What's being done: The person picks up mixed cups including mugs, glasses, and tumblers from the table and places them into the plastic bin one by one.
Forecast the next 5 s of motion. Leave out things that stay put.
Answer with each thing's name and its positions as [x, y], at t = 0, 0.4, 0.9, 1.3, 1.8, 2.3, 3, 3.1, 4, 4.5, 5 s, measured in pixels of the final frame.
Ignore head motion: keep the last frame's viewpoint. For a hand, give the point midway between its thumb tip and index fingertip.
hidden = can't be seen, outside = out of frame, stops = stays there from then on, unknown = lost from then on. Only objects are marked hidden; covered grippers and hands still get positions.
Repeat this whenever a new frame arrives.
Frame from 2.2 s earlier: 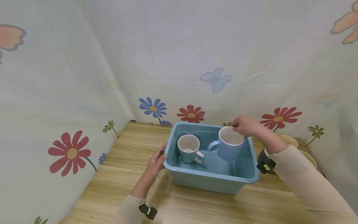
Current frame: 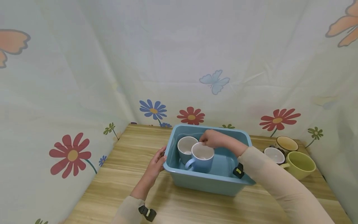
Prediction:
light blue mug with white interior: [202, 157] [198, 158] [194, 160] [191, 162] [190, 162] [190, 164] stops
right hand: [195, 145] [191, 147] [188, 149] [186, 152] [185, 152] [185, 155] stops

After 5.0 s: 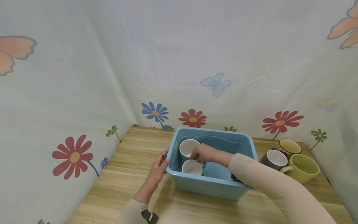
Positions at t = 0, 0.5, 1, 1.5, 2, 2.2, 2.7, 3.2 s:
right hand: [189, 160] [191, 159] [192, 151] [197, 142] [208, 134] [214, 132] [230, 131] [256, 137]

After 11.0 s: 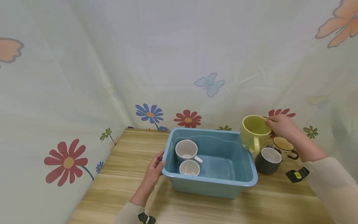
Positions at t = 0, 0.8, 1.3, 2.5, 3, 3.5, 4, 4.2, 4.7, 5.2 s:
yellow-green mug: [255, 133] [241, 136] [233, 138] [214, 141] [212, 144] [211, 148] [210, 151] stops
right hand: [259, 122] [243, 125] [234, 126] [215, 130] [212, 134] [210, 138] [210, 140] [208, 142] stops

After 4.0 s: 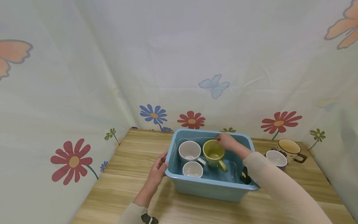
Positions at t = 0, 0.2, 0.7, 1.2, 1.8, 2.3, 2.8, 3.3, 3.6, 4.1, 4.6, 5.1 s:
right hand: [213, 142] [212, 143] [211, 143] [211, 145] [210, 145] [208, 143] [214, 144] [215, 149] [215, 147] [216, 139] [217, 130] [229, 125]

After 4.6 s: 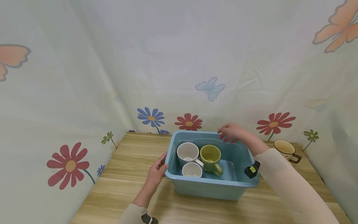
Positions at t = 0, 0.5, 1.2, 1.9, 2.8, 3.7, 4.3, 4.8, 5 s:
right hand: [214, 131] [225, 127] [246, 128] [264, 139] [277, 155] unknown

